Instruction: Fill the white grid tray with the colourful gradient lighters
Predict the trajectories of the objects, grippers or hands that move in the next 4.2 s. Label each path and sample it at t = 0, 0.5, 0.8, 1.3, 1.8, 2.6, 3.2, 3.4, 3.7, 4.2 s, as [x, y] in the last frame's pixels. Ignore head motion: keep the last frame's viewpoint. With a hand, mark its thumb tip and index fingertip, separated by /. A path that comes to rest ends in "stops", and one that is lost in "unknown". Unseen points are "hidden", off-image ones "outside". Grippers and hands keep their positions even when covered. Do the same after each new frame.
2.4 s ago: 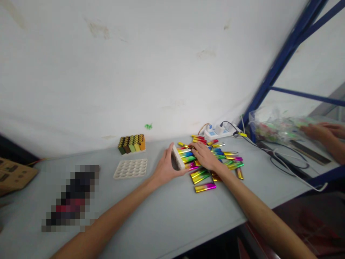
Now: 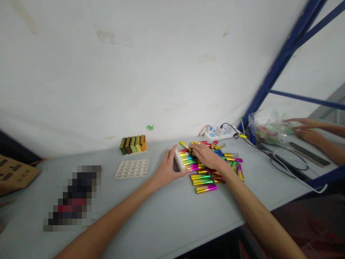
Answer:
white grid tray: [178, 160] [178, 161] [178, 160] [178, 161] [179, 160] [175, 160] [139, 182] [146, 174] [165, 160] [129, 199]
left hand: [187, 171]/[177, 145] [187, 171]/[177, 144] [188, 171]/[177, 144] [188, 171]/[178, 146] [187, 171]/[179, 146] [185, 171]/[177, 146] [151, 188]/[138, 175] [157, 179]/[143, 169] [175, 164]/[163, 156] [141, 209]/[126, 194]
right hand: [191, 151]/[186, 149] [186, 157]/[180, 152] [184, 156]/[178, 151] [185, 158]/[181, 153] [181, 161]/[177, 157] [183, 159]/[178, 154] [178, 161]/[176, 159] [175, 164]/[173, 162] [178, 162]/[176, 161] [176, 166]/[174, 165]

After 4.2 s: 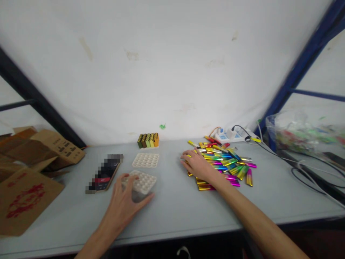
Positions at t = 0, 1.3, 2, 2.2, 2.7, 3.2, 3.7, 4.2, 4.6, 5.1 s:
white grid tray: [141, 183] [164, 166] [165, 170] stops
green-gold gradient lighter: hidden hidden hidden hidden hidden [186, 143] [180, 141] [175, 140] [155, 148] [144, 151]
left hand: [149, 192]/[139, 178] [175, 178]/[170, 161] [178, 182]/[170, 164] [177, 178]/[170, 162] [172, 178]/[169, 159] [158, 171]/[162, 162] [155, 171]/[159, 164] [155, 175]/[159, 166] [162, 189]/[164, 168] [163, 187]/[165, 170]
right hand: [182, 162]/[181, 161] [189, 155]/[187, 153] [211, 144]/[211, 144] [215, 153]/[216, 154] [212, 155]/[212, 153] [194, 139]/[192, 142] [180, 141]/[186, 151] [177, 143]/[181, 149] [163, 149]/[167, 153] [150, 154]/[153, 154]

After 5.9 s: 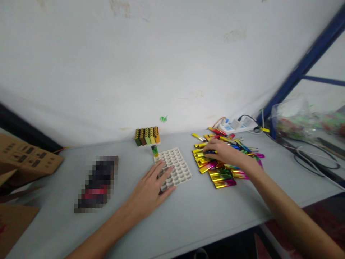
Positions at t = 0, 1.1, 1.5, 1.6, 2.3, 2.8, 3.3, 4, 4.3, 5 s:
blue-gold gradient lighter: hidden [187, 151] [187, 147] [190, 150] [185, 146] [167, 147] [164, 149] stops
right hand: [205, 154]/[202, 153] [183, 144]/[184, 151] [183, 141]/[184, 153] [186, 139]/[189, 155] [184, 139]/[178, 143] [167, 148]/[168, 144] [172, 152]/[169, 145] [195, 151]/[195, 148] [188, 143]/[186, 142] [183, 143]/[191, 155]

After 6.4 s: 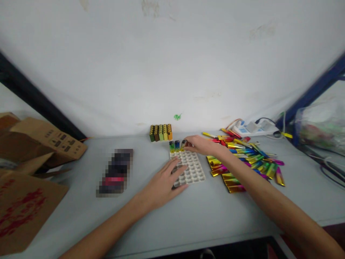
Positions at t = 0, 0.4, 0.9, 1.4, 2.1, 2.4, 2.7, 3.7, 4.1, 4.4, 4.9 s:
silver-gold gradient lighter: hidden hidden hidden hidden [202, 145] [199, 150] [197, 155] [201, 154] [202, 150] [197, 145] [189, 144]
right hand: [183, 149]/[185, 149] [202, 144]/[198, 141] [210, 149]/[207, 146] [208, 146]/[204, 145] [199, 145]/[201, 143] [196, 148]/[196, 151] [192, 157]/[195, 156] [198, 148]/[203, 160] [200, 139]/[193, 150] [191, 139]/[191, 145] [187, 141]/[187, 138]

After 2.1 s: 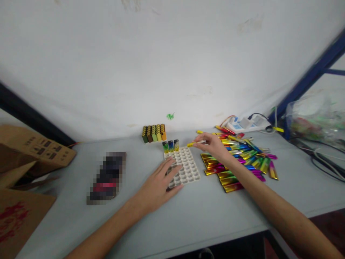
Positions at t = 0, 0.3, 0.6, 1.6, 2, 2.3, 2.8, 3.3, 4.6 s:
silver-gold gradient lighter: [196, 144] [192, 150] [191, 155] [194, 154] [196, 150] [190, 145] [182, 144] stops
right hand: [193, 144]/[195, 142] [189, 148]/[190, 151] [185, 158]/[189, 156] [192, 148]/[197, 159] [193, 138]/[187, 150] [184, 139]/[185, 144] [180, 141]/[181, 138] [180, 145]/[179, 142] [199, 137]/[201, 143]

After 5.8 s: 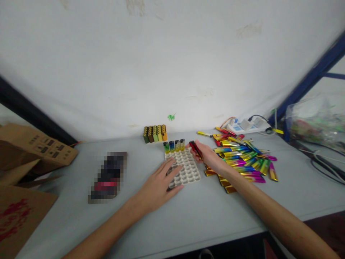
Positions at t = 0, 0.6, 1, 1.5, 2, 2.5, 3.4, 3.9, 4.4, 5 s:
red-gold gradient lighter: [195, 150] [187, 142] [186, 144] [186, 144] [186, 144] [186, 144] [186, 144] [186, 144] hidden hidden
silver-gold gradient lighter: [204, 134] [202, 133] [202, 133] [201, 132] [193, 140] [194, 149] [194, 151] [187, 153] [166, 153] [167, 152]
right hand: [194, 141]/[190, 151] [187, 141]/[189, 139] [193, 143]/[190, 139] [204, 134]/[201, 134] [194, 140]/[193, 139] [191, 145]/[195, 149] [190, 152]/[198, 160] [185, 153]/[185, 156] [167, 149]/[169, 152] [170, 151]/[172, 151]

